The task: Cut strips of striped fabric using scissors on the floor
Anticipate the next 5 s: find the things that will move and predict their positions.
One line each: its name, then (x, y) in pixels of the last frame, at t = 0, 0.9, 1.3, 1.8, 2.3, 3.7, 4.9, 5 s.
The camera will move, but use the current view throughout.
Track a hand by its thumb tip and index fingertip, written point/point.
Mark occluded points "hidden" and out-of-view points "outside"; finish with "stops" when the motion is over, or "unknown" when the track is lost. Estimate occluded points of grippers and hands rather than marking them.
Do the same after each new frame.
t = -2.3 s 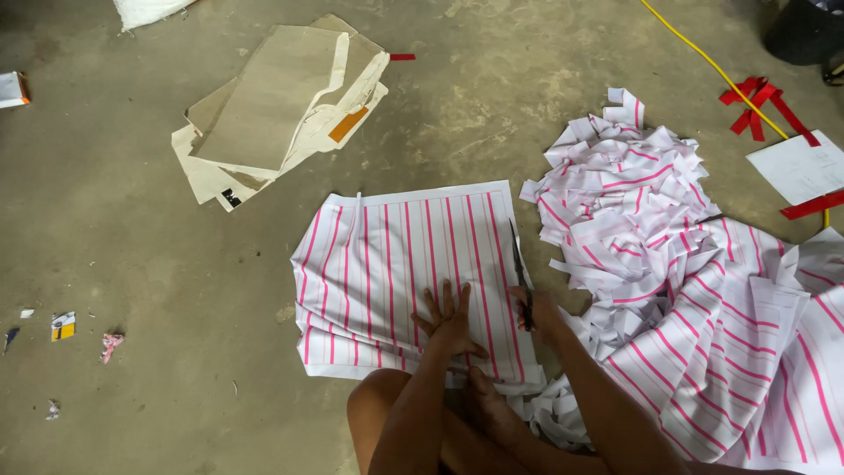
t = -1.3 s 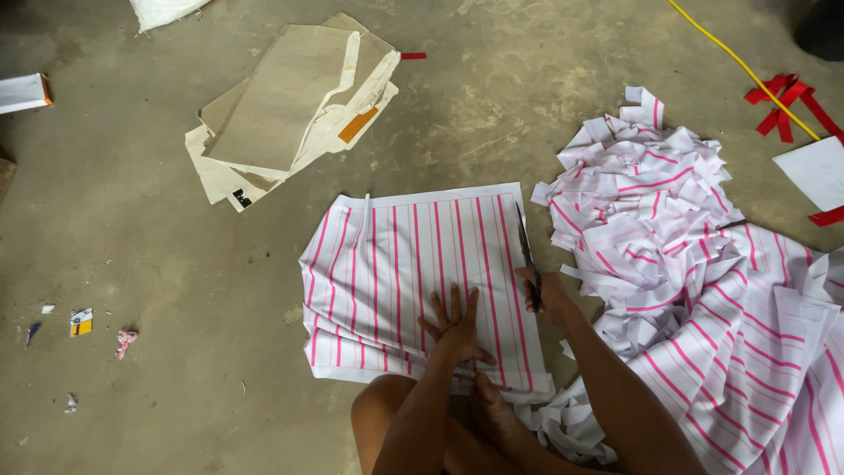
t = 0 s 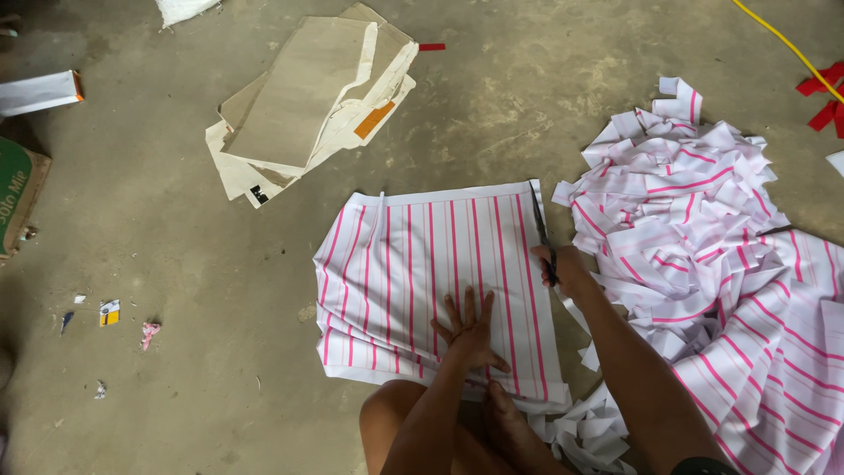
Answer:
black scissors: (546, 244) (621, 316) (622, 345) (616, 345) (619, 351) (615, 348) (624, 364) (624, 364)
pink-striped white fabric piece: (438, 290) (436, 289) (433, 291) (434, 291) (434, 292) (435, 296) (461, 322) (460, 328)
left hand: (509, 376)/(489, 292) (507, 375)/(490, 294) (508, 375)/(489, 295) (565, 353)/(572, 308) (577, 332)/(557, 293) (541, 356)/(541, 345) (579, 383)/(580, 389) (558, 389)/(558, 389)
right hand: (530, 250)/(540, 262) (637, 353)/(644, 366) (619, 386)/(639, 393) (607, 389)/(626, 383) (613, 391)/(628, 386) (610, 387)/(625, 394) (588, 324)/(593, 333) (592, 328)/(597, 323)

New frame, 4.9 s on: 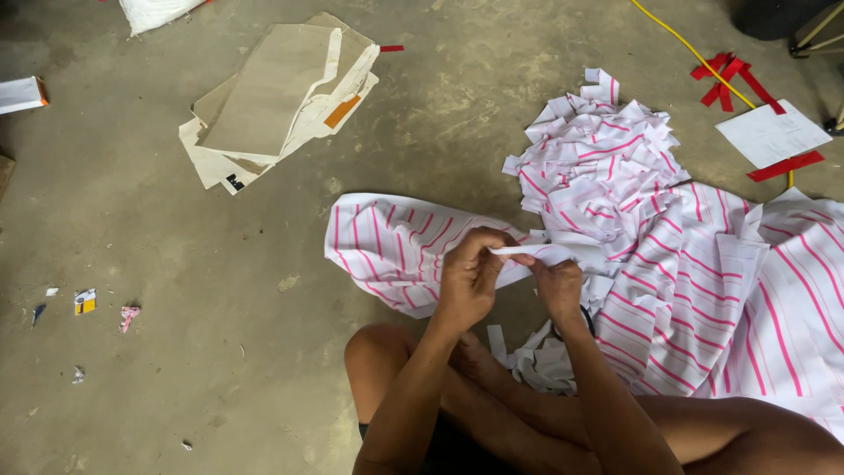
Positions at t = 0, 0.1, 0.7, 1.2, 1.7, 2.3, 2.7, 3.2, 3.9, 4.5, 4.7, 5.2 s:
black scissors: (584, 317) (584, 317) (584, 317) (584, 317) (584, 317) (584, 317) (584, 317) (584, 317) (564, 278) (556, 263) (561, 277) (559, 276)
pink-striped white fabric piece: (425, 251) (423, 250) (445, 262) (423, 260) (355, 215) (415, 233) (420, 231) (418, 218) (418, 209) (419, 223) stops
left hand: (508, 248)/(509, 251) (491, 247)/(491, 247) (488, 265)/(505, 254) (335, 222)/(343, 216) (295, 95)/(293, 85) (463, 261)/(457, 234) (464, 268)/(447, 258) (432, 250)/(429, 248) (382, 247)/(391, 245) (473, 293)/(455, 246) (469, 303)/(452, 241) (468, 302)/(449, 239)
right hand: (534, 259)/(539, 268) (534, 253)/(538, 250) (513, 276)/(515, 258) (491, 295)/(493, 284) (469, 309)/(474, 315) (501, 277)/(513, 289) (510, 284)/(520, 300) (535, 250)/(534, 255) (500, 233)/(511, 235) (553, 291)/(565, 293) (564, 317)/(575, 315) (560, 316)/(573, 320)

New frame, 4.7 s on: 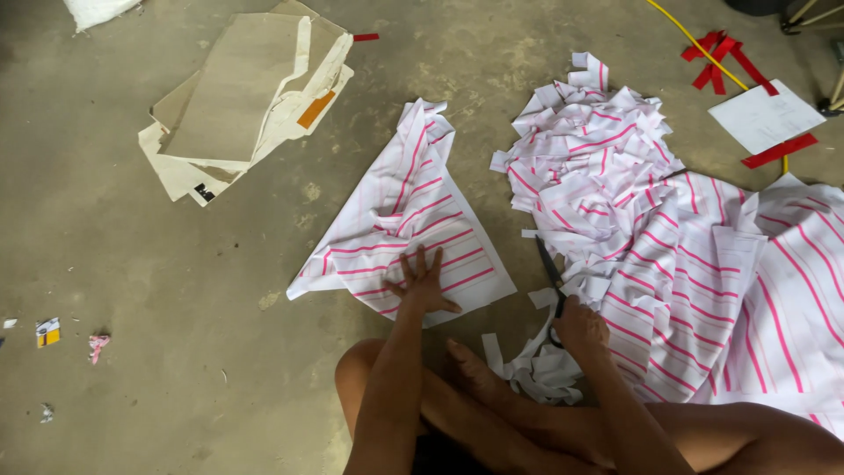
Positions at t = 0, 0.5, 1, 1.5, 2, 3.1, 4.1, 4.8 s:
black scissors: (555, 288) (554, 288) (537, 321) (539, 359) (527, 338) (515, 317) (498, 282) (485, 254)
right hand: (558, 320)/(569, 317) (554, 320)/(568, 323) (529, 345)/(538, 351) (530, 369)/(549, 389) (517, 352)/(532, 368) (501, 329)/(519, 346) (488, 294)/(499, 308) (474, 269)/(488, 281)

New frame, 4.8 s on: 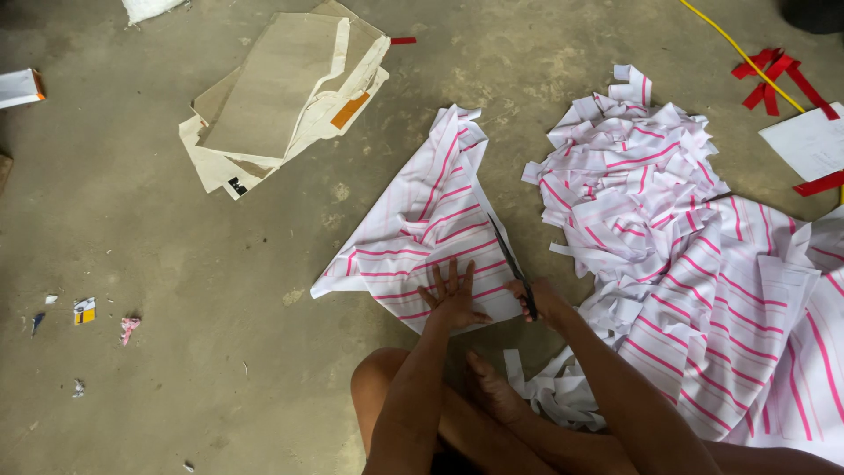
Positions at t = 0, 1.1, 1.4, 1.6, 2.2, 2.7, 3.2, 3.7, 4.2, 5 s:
black scissors: (516, 270) (551, 272) (575, 272) (576, 276) (581, 284) (581, 284) (578, 281) (586, 284) (610, 286) (708, 260)
pink-striped white fabric piece: (426, 237) (429, 236) (429, 241) (429, 241) (428, 240) (441, 268) stops
left hand: (493, 323)/(470, 263) (491, 322)/(471, 264) (490, 324)/(470, 266) (485, 323)/(472, 268) (463, 293)/(463, 291) (490, 344)/(487, 339) (493, 341)/(477, 271) stops
right hand: (503, 284)/(516, 297) (550, 291)/(556, 307) (573, 301)/(590, 298) (575, 306)/(593, 308) (526, 295)/(525, 294) (569, 333)/(577, 343) (584, 312)/(595, 306) (594, 308)/(593, 309) (622, 327)/(630, 308) (691, 277)/(679, 279)

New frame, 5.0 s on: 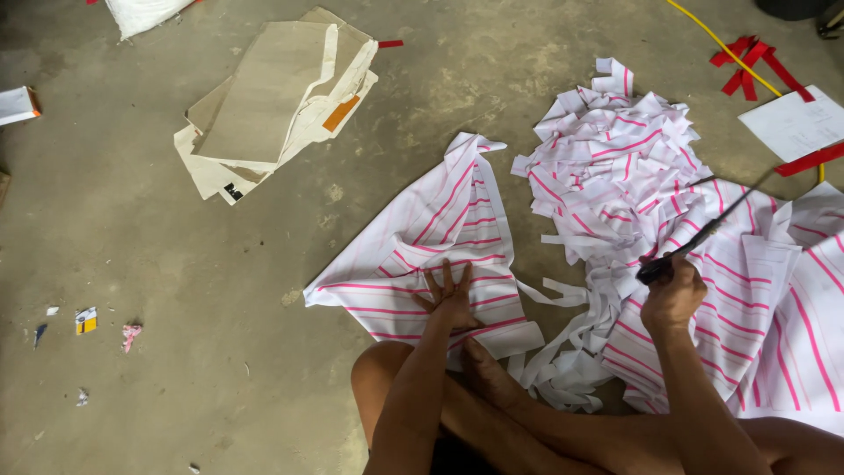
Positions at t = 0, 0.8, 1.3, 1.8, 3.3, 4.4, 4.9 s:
black scissors: (692, 241) (527, 267) (560, 264) (547, 269) (557, 344) (535, 330) (531, 314)
left hand: (484, 330)/(468, 262) (467, 250)/(444, 217) (484, 223)/(483, 224) (476, 217)/(473, 210) (504, 326)/(506, 325) (506, 336)/(522, 321) (507, 335)/(518, 327)
right hand: (677, 260)/(667, 262) (553, 294)/(556, 291) (567, 296)/(576, 293) (569, 301)/(579, 294) (551, 373)/(559, 386) (531, 353)/(539, 364) (527, 332)/(528, 343)

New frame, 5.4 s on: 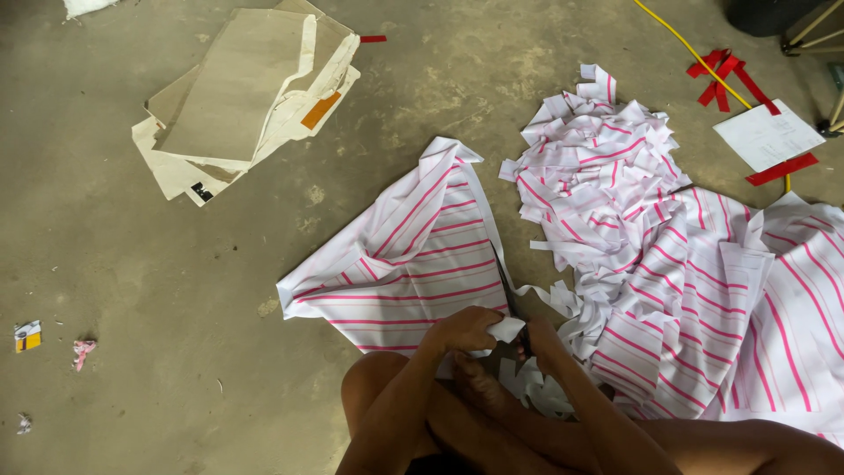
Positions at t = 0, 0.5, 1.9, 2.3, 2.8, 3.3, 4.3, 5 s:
black scissors: (512, 301) (507, 293) (498, 254) (497, 247) (495, 238) (569, 256) (573, 268) (573, 268)
pink-striped white fabric piece: (411, 261) (411, 262) (408, 258) (410, 255) (411, 256) (412, 261) (432, 306) (432, 307)
left hand: (495, 344)/(499, 335) (472, 304)/(457, 256) (457, 310)/(459, 266) (456, 301)/(460, 263) (453, 304)/(459, 265) (438, 281)/(436, 280) (471, 346)/(468, 345) (460, 279)/(455, 280)
right hand: (514, 327)/(512, 338) (501, 309)/(505, 327) (485, 273)/(498, 287) (485, 260)/(497, 272) (484, 249)/(496, 261) (580, 287)/(592, 286) (615, 310)/(623, 309) (528, 253)/(526, 252)

